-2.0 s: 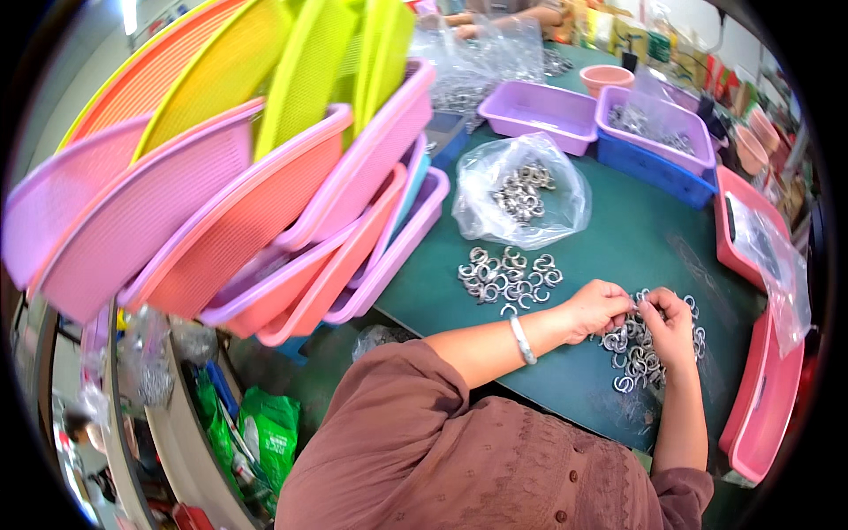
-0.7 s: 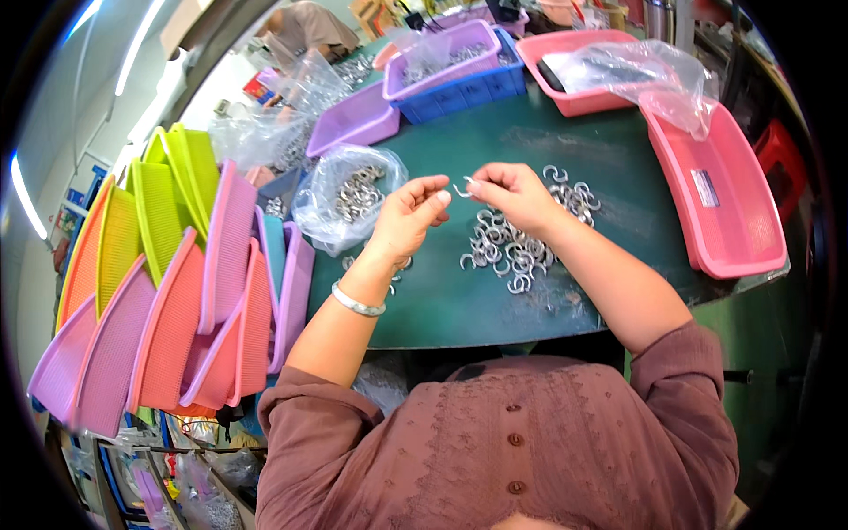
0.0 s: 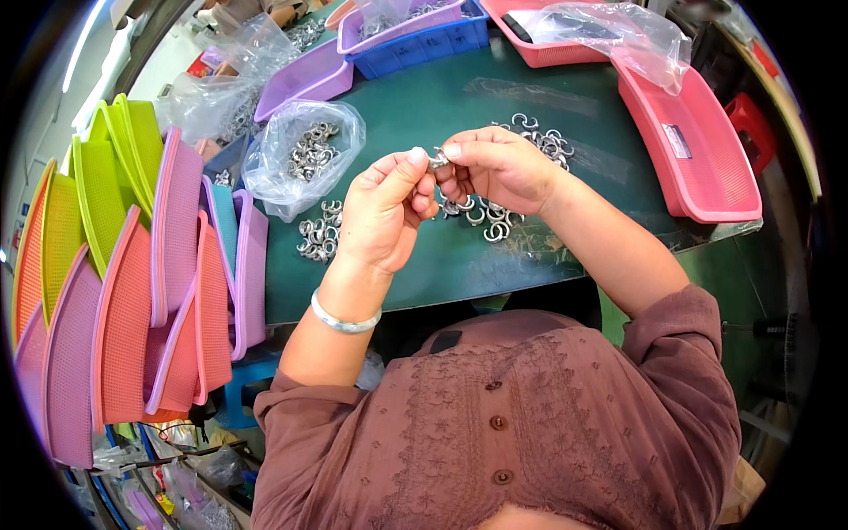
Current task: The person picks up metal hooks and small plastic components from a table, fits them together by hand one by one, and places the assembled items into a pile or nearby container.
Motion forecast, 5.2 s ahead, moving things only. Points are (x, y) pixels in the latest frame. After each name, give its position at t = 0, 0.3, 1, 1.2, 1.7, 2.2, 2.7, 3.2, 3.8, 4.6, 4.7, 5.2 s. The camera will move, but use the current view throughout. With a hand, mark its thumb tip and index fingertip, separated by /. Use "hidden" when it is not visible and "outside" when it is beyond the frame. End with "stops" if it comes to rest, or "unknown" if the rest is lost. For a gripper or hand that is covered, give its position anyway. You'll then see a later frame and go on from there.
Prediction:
silver C-shaped metal hook: (437, 159) (447, 183) (458, 247) (459, 252) (457, 253) (463, 255) (484, 257) (500, 258) (436, 251) (392, 241) (396, 235) hidden
left hand: (413, 149)/(425, 167) (425, 174)/(437, 194) (454, 228)/(457, 242) (455, 234)/(455, 248) (444, 241)/(451, 254) (451, 245)/(458, 259) (473, 267)/(480, 260) (492, 268)/(486, 258) (437, 257)/(430, 225) (388, 220)/(402, 215) (396, 212)/(410, 209) (437, 171)/(450, 174)
right hand: (451, 145)/(442, 164) (461, 170)/(454, 193) (472, 244)/(457, 257) (471, 252)/(457, 262) (469, 256)/(458, 265) (474, 255)/(465, 265) (494, 259)/(488, 251) (507, 255)/(499, 245) (531, 252)/(528, 242) (532, 243)/(526, 231) (525, 212)/(518, 199) (476, 160)/(472, 158)

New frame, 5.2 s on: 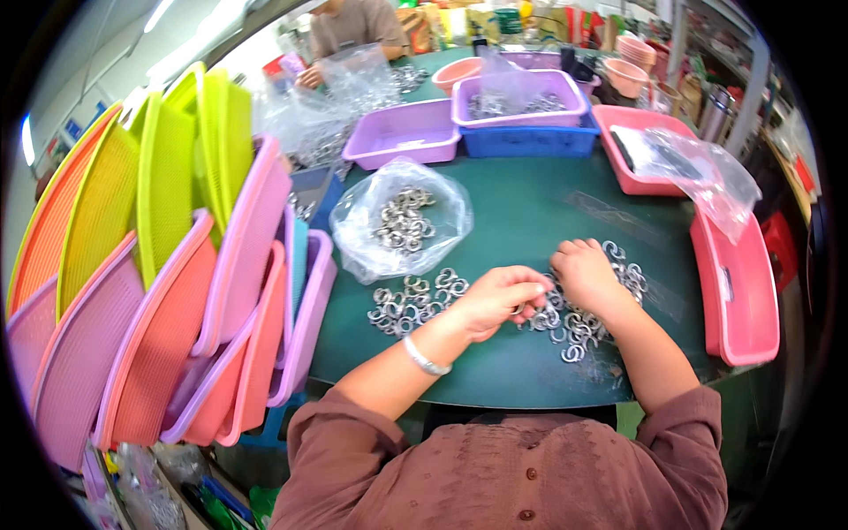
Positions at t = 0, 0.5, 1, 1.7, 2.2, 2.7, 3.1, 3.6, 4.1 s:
left hand: (541, 287)/(549, 290) (543, 274)/(549, 280) (539, 272)/(542, 276) (527, 265)/(536, 270) (540, 274)/(537, 276) (542, 278)/(537, 276) (540, 275)/(541, 271) (526, 264)/(541, 269) (525, 267)/(536, 257)
right hand: (564, 276)/(561, 273) (559, 271)/(559, 262) (558, 272)/(550, 257) (553, 275)/(554, 261) (552, 278)/(548, 265) (552, 273)/(545, 269) (554, 273)/(553, 268) (553, 277)/(553, 266) (550, 279)/(549, 260)

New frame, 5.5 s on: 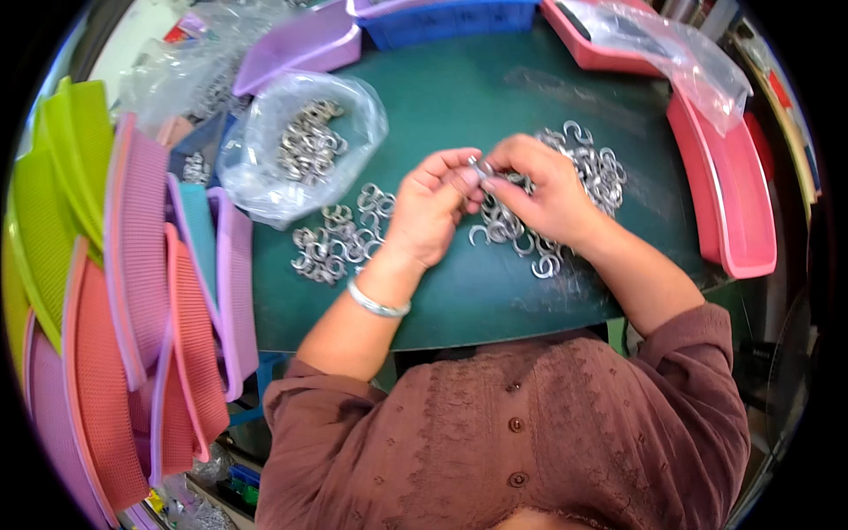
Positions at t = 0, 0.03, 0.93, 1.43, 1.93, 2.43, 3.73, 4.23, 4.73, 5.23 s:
silver C-shaped metal hook: hidden hidden (454, 195) (442, 211) hidden hidden hidden hidden hidden hidden
silver C-shaped metal hook: (480, 168) (478, 165) (466, 165) (444, 198) (432, 166) hidden hidden hidden hidden hidden
silver C-shaped metal hook: hidden hidden hidden hidden (503, 160) (505, 162) (491, 152) stops
left hand: (469, 171)/(475, 153) (468, 169)/(476, 154) (453, 164)/(462, 160) (447, 164)/(463, 162) (452, 178)/(463, 144) (425, 162)/(420, 139) (483, 167)/(483, 160) (479, 164)/(491, 161) (473, 162)/(488, 163) (484, 166)/(482, 161)
right hand: (493, 182)/(494, 168) (493, 182)/(494, 169) (515, 157)/(503, 143) (514, 175)/(505, 170) (515, 159)/(508, 150) (518, 158)/(505, 149) (505, 156)/(500, 152) (503, 161)/(502, 164) (504, 158)/(500, 161) (502, 154)/(491, 159)

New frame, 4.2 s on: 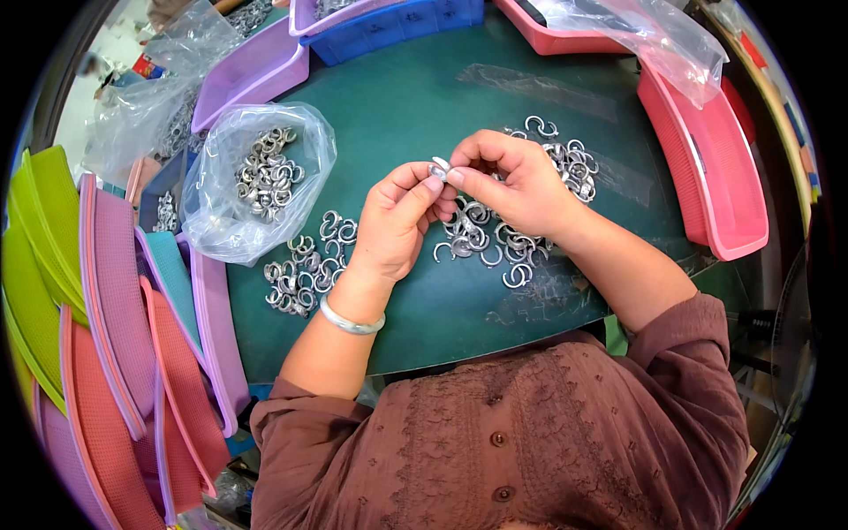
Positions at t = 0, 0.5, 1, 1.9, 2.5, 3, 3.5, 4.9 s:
silver C-shaped metal hook: (440, 168) (439, 166) (443, 165) (435, 172) (445, 163) (446, 165) (444, 170) (439, 186)
left hand: (433, 178)/(446, 174) (426, 177)/(442, 176) (437, 182)/(435, 175) (422, 169)/(430, 176) (425, 172)/(430, 157) (438, 178)/(435, 153) (440, 179)/(435, 151) (438, 182)/(427, 153)
right hand: (456, 174)/(456, 177) (458, 170)/(454, 173) (455, 166)/(446, 171) (452, 177)/(445, 188) (457, 173)/(448, 170) (457, 172)/(448, 171) (459, 174)/(448, 172) (469, 190)/(461, 174)

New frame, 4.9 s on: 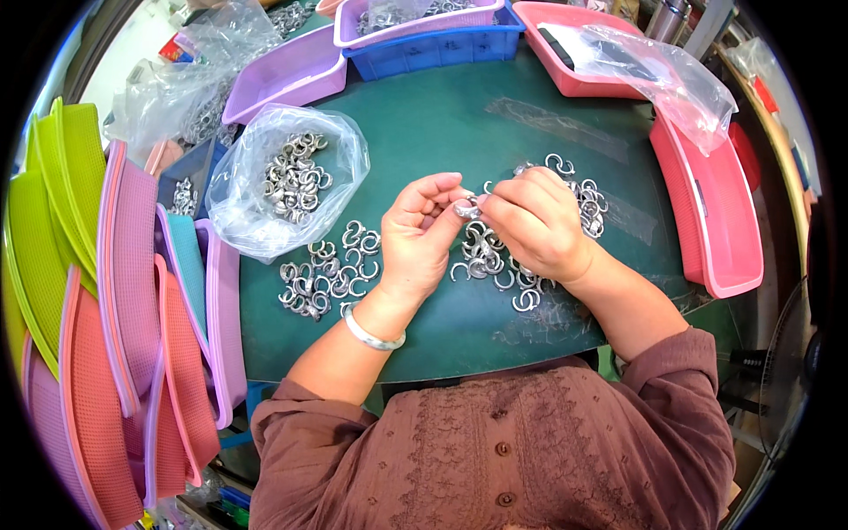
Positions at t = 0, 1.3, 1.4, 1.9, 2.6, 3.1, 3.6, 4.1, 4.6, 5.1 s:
silver C-shaped metal hook: (466, 209) (467, 211) (466, 211) (479, 190) (465, 187) (413, 186) hidden hidden hidden hidden
silver C-shaped metal hook: hidden hidden hidden hidden hidden hidden (482, 213) (481, 196) (477, 193) (477, 200)
left hand: (466, 205)/(459, 177) (467, 210)/(460, 178) (465, 209)/(459, 177) (475, 211)/(469, 184) (458, 198)/(460, 192) (436, 190)/(436, 177) (452, 197)/(456, 188) (477, 213)/(477, 200) (470, 201)/(467, 192) (462, 194)/(467, 199)
right hand: (494, 216)/(490, 200) (486, 221)/(496, 209) (488, 220)/(495, 206) (482, 201)/(476, 187) (481, 201)/(476, 194) (489, 231)/(474, 221) (492, 212)/(488, 201) (491, 192)/(485, 187) (488, 193)/(480, 189) (483, 198)/(475, 205)

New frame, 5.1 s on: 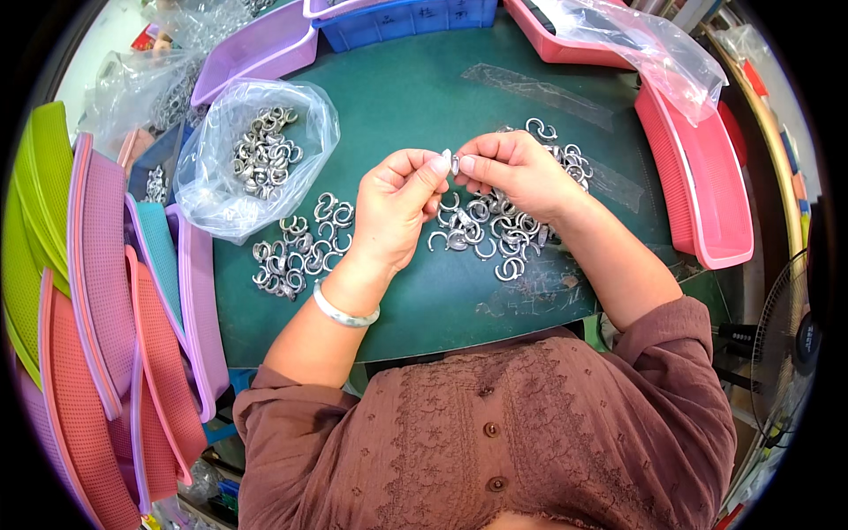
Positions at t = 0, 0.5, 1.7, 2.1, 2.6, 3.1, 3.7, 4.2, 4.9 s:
silver C-shaped metal hook: (453, 164) (448, 169) (353, 198) stops
silver C-shaped metal hook: hidden hidden (450, 197) (445, 169) (447, 163) (451, 160) (450, 159) (447, 163) (447, 166)
left hand: (437, 159)/(443, 164) (435, 158)/(441, 168) (442, 204)/(436, 194) (433, 170)/(432, 161) (435, 168)/(446, 164) (439, 172)/(449, 174) (442, 176)/(451, 170) stops
right hand: (460, 163)/(452, 171) (459, 172)/(449, 179) (465, 200)/(459, 187) (456, 184)/(459, 171) (455, 177)/(462, 169) (457, 164)/(461, 162) (468, 163)/(464, 159) (464, 166)/(461, 158) (463, 169)/(459, 159)

